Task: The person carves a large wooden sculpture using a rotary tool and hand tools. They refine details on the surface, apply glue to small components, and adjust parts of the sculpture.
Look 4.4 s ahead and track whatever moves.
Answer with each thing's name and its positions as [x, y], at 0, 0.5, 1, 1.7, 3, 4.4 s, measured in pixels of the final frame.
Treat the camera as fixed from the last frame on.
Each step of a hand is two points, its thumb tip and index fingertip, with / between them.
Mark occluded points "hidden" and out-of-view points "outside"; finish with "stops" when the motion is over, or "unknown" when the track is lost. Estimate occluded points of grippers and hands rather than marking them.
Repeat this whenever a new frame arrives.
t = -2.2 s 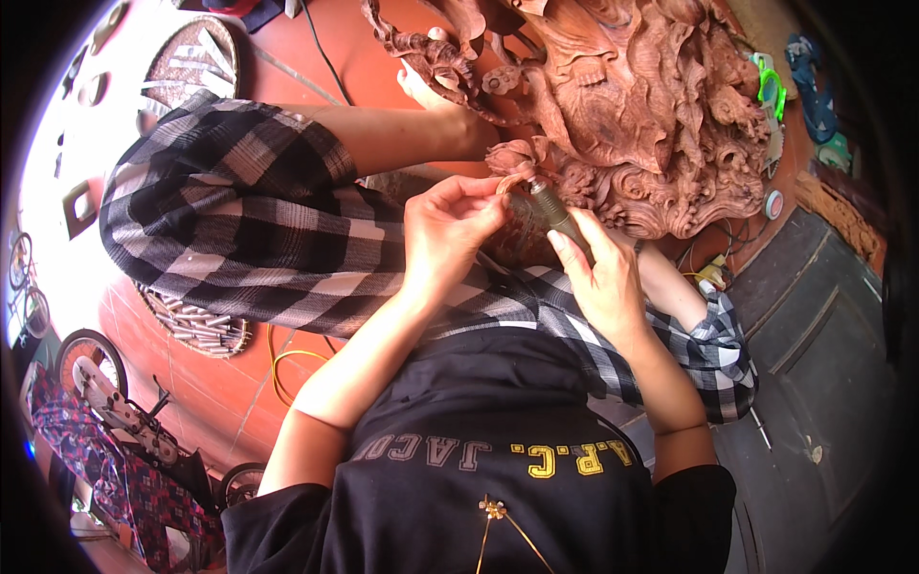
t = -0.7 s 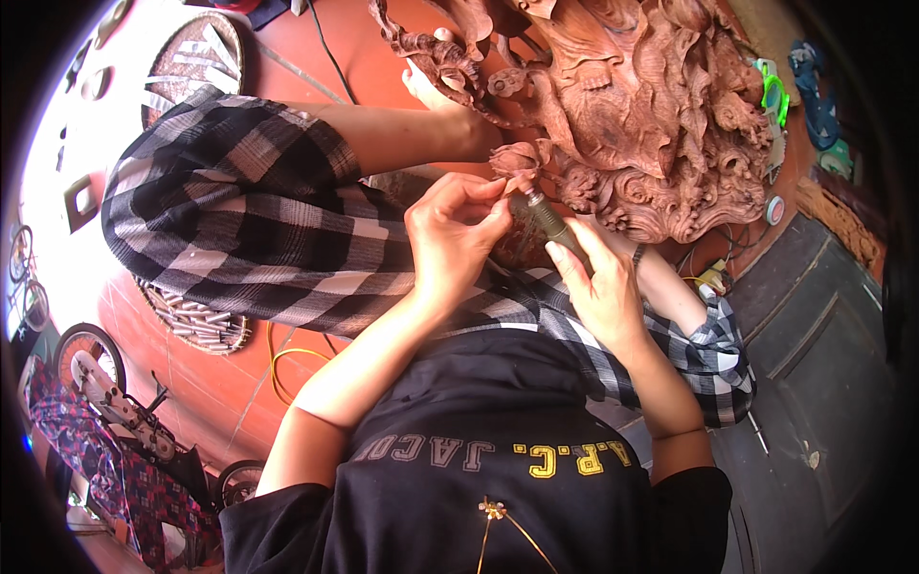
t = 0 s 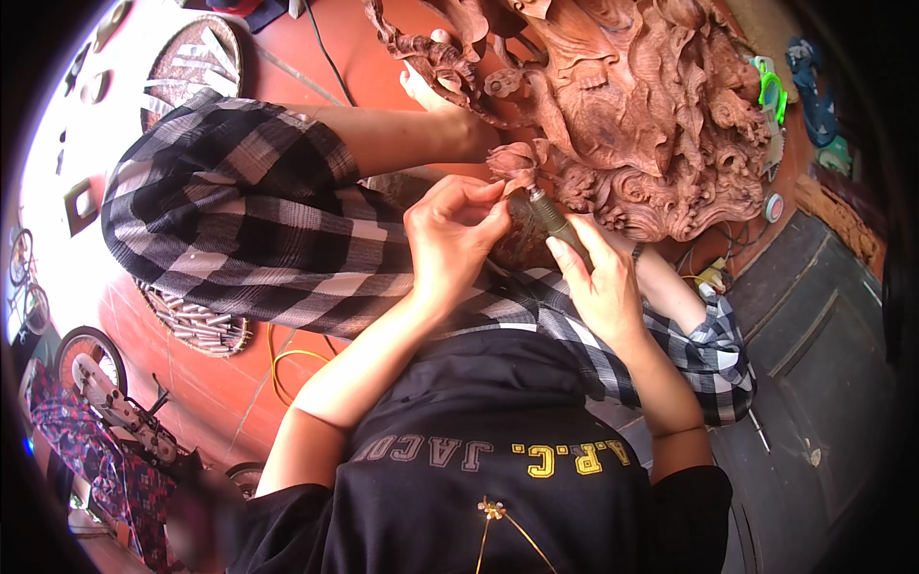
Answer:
right hand: [546, 250]/[555, 226] [548, 245]/[557, 222] [560, 238]/[567, 222] [551, 247]/[558, 232] stops

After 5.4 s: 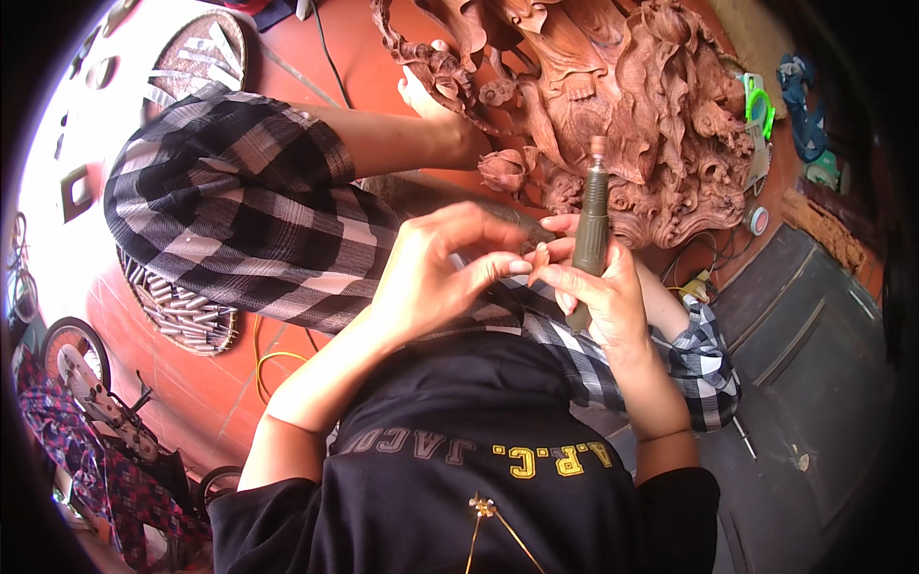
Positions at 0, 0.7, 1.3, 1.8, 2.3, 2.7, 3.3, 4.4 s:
olive-green rotary tool: [590, 234] [555, 218] [545, 229] [536, 233] [543, 231] [544, 229] [540, 231] [535, 237]
small carved wooden piece: [537, 258] [499, 187] stops
left hand: [521, 265]/[521, 241] [482, 201]/[486, 186] stops
right hand: [545, 267]/[548, 227] [551, 238]/[554, 187] [546, 246]/[550, 200] [545, 253]/[541, 206] [550, 252]/[546, 205] [549, 250]/[547, 203] [543, 251]/[542, 204] [539, 254]/[535, 207]

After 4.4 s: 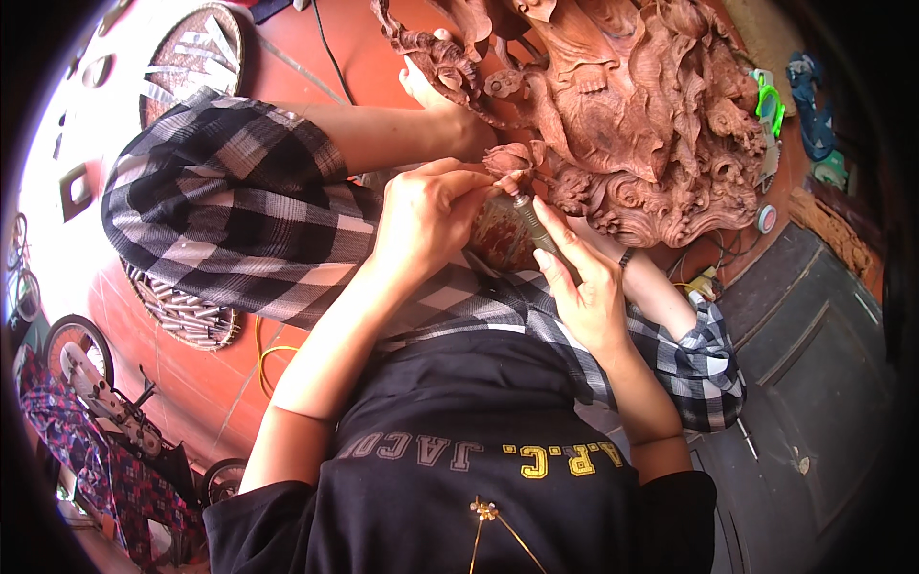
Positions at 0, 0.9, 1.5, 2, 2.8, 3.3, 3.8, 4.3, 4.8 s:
olive-green rotary tool: [541, 234] [545, 228] [550, 222] [544, 228] [541, 233] [547, 229] [546, 232] [565, 220] [545, 231]
right hand: [545, 251]/[541, 202] [545, 247]/[545, 196] [550, 242]/[552, 190] [547, 250]/[546, 200] [541, 258]/[540, 208] [547, 255]/[547, 205] [544, 256]/[544, 205] [565, 254]/[570, 202] [547, 257]/[546, 205]

